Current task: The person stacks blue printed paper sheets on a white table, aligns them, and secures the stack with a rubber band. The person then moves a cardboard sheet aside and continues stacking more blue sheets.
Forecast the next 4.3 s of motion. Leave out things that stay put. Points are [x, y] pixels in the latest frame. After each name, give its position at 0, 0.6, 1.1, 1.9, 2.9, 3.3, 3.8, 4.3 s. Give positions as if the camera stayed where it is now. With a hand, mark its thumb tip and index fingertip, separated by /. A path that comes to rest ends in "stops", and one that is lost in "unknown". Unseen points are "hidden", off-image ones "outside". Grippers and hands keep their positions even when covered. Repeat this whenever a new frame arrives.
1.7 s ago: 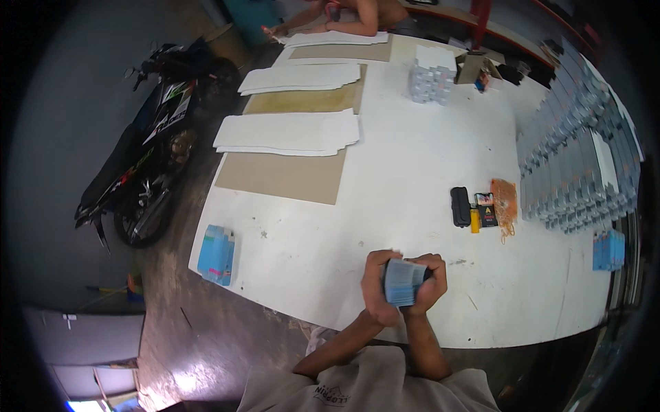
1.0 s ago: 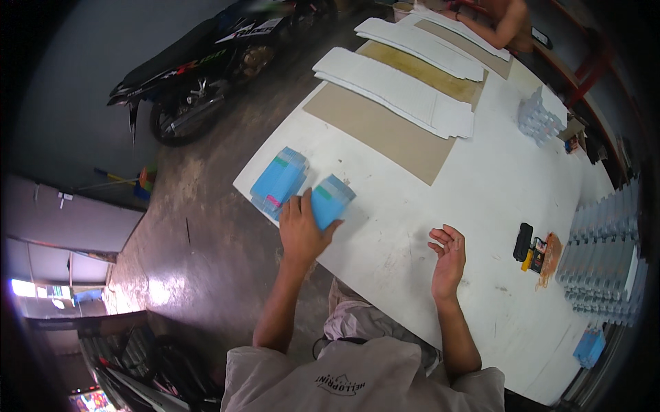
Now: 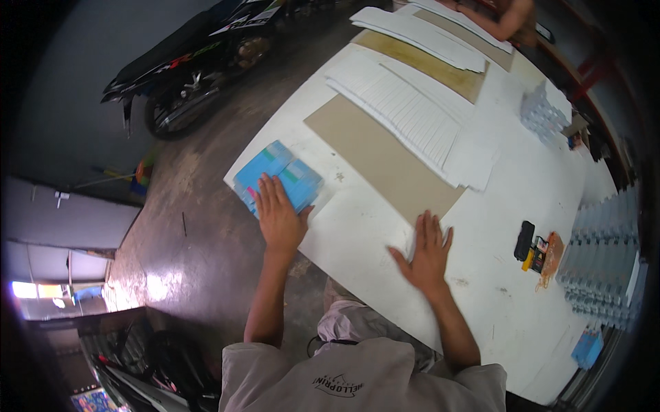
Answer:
bundle of folded blue cartons: [299, 185] [305, 202] stops
brown cardboard sheet: [390, 154] [389, 197] [397, 207] [503, 285] [519, 315] [549, 300] [586, 310] [592, 353]
fanned stack of white carton blanks: [415, 124] [412, 164] [435, 191] [519, 314] [514, 355] [508, 354] stops
left hand: [308, 207]/[273, 178] [354, 245]/[330, 225] [364, 216]/[351, 212] [467, 249]/[467, 230] [548, 289]/[557, 277] [579, 278]/[589, 266] [599, 296]/[611, 297] unknown
right hand: [390, 249]/[424, 217] [458, 191]/[473, 185] [476, 193]/[470, 200] [505, 361]/[508, 348] [449, 382]/[449, 375] [443, 380]/[442, 374] [456, 381]/[458, 377] [521, 393]/[534, 384]

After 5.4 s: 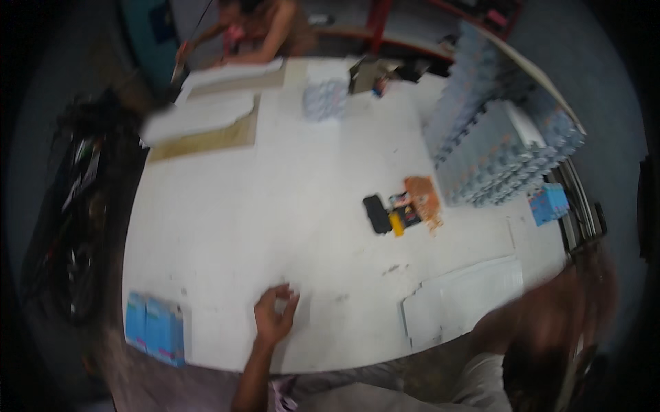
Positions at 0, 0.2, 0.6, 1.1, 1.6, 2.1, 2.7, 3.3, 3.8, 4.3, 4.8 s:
fanned pile of blue printed sheets: hidden hidden hidden hidden [328, 318] [329, 328] [329, 329] [331, 331] [331, 327] [332, 329] [325, 332]
left hand: [291, 298]/[282, 288] [290, 300]/[282, 289] [286, 296]/[281, 285] [291, 305]/[287, 296] [326, 341]/[347, 318] [339, 353]/[346, 322] [341, 347]/[350, 319] [340, 354]/[354, 324] [338, 344]/[359, 322] [348, 348]/[360, 323] [341, 345]/[352, 319]
right hand: [532, 256]/[552, 230] [413, 363]/[436, 355] outside [383, 337]/[393, 326] [344, 339]/[347, 321] [375, 332]/[384, 318] [366, 332]/[380, 313] [400, 325]/[405, 314] [362, 342]/[364, 330] [369, 338]/[396, 322] [373, 333]/[381, 316]

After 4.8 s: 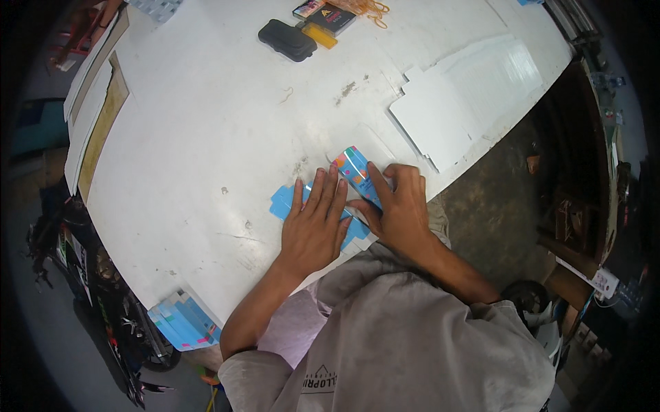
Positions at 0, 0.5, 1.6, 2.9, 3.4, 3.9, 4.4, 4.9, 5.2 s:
fanned pile of blue printed sheets: [320, 214] [327, 203] [330, 201] [336, 196] [340, 191] [335, 189] [338, 199] [341, 197] [335, 199]
left hand: [347, 219]/[342, 181] [361, 221]/[358, 178] [354, 219]/[363, 180] [371, 216]/[377, 172] [367, 212]/[378, 171] [368, 209]/[375, 170] [374, 209]/[377, 171] [382, 216]/[380, 170] [373, 206]/[373, 171]
right hand: [375, 188]/[373, 162] [411, 159]/[410, 132] [379, 196]/[381, 172] [415, 155]/[420, 135] [418, 155]/[416, 142] [388, 185]/[384, 172] [410, 165]/[411, 140] [427, 146]/[437, 122] [399, 174]/[399, 151]

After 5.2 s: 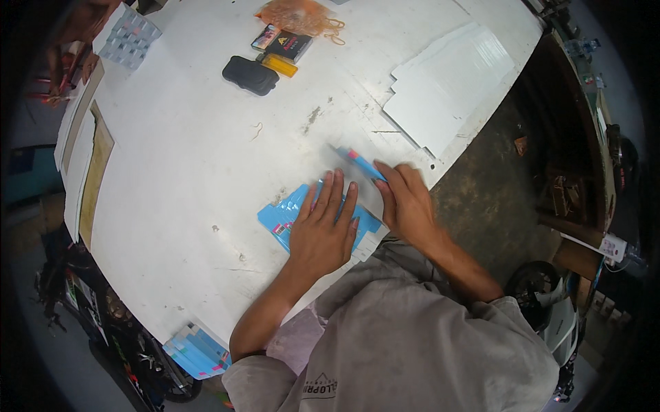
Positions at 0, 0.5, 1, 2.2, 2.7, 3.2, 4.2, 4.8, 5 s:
left hand: [357, 223]/[352, 189] [353, 232]/[356, 189] [360, 225]/[353, 188] [352, 227]/[354, 187] [367, 231]/[355, 195] [358, 222]/[347, 178] [365, 232]/[359, 192] [370, 234]/[365, 188] [364, 227]/[361, 186]
right hand: [377, 188]/[373, 166] [367, 206]/[362, 198] [388, 174]/[394, 149] [366, 216]/[362, 201] [368, 191]/[384, 166] [380, 195]/[369, 173] [400, 170]/[394, 148] [413, 151]/[411, 129] [389, 172]/[387, 151]

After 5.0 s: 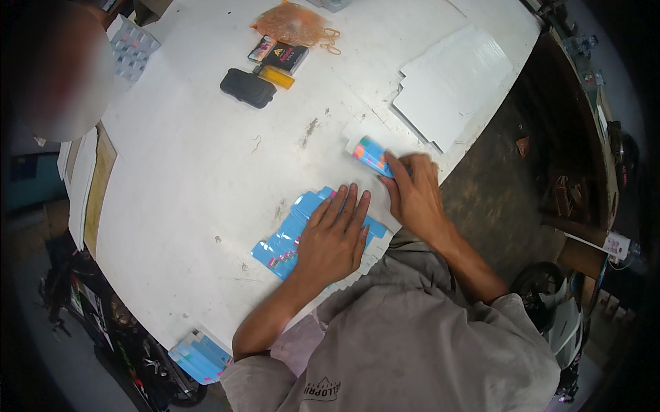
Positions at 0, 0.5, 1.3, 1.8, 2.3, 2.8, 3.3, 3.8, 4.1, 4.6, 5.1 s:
left hand: [364, 237]/[361, 197] [373, 234]/[362, 198] [368, 233]/[363, 191] [372, 234]/[365, 194] [377, 238]/[367, 193] [370, 236]/[367, 193] [369, 233]/[370, 196] [376, 237]/[368, 203] [376, 234]/[371, 201] [375, 236]/[372, 195] [376, 242]/[379, 204]
right hand: [388, 182]/[386, 162] [408, 166]/[404, 140] [393, 189]/[385, 166] [406, 164]/[401, 141] [429, 137]/[427, 115] [391, 181]/[394, 152] [393, 187]/[390, 166] [404, 169]/[397, 145] [391, 174]/[389, 146] [386, 204]/[384, 181] [415, 157]/[410, 134]

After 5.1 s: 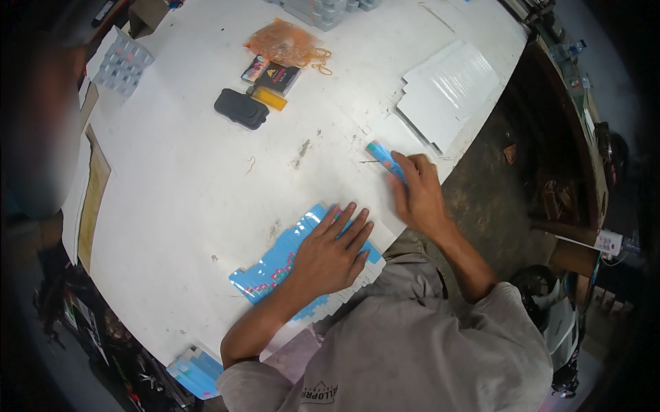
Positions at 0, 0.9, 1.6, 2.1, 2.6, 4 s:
left hand: [367, 256]/[369, 219] [359, 256]/[363, 210] [365, 248]/[363, 212] [357, 251]/[360, 211] [353, 250]/[359, 210] [366, 250]/[363, 210]
right hand: [404, 173]/[398, 150] [383, 219]/[378, 206] [386, 187]/[386, 164] [375, 220]/[366, 210] [380, 216]/[378, 204] [387, 201]/[378, 182]

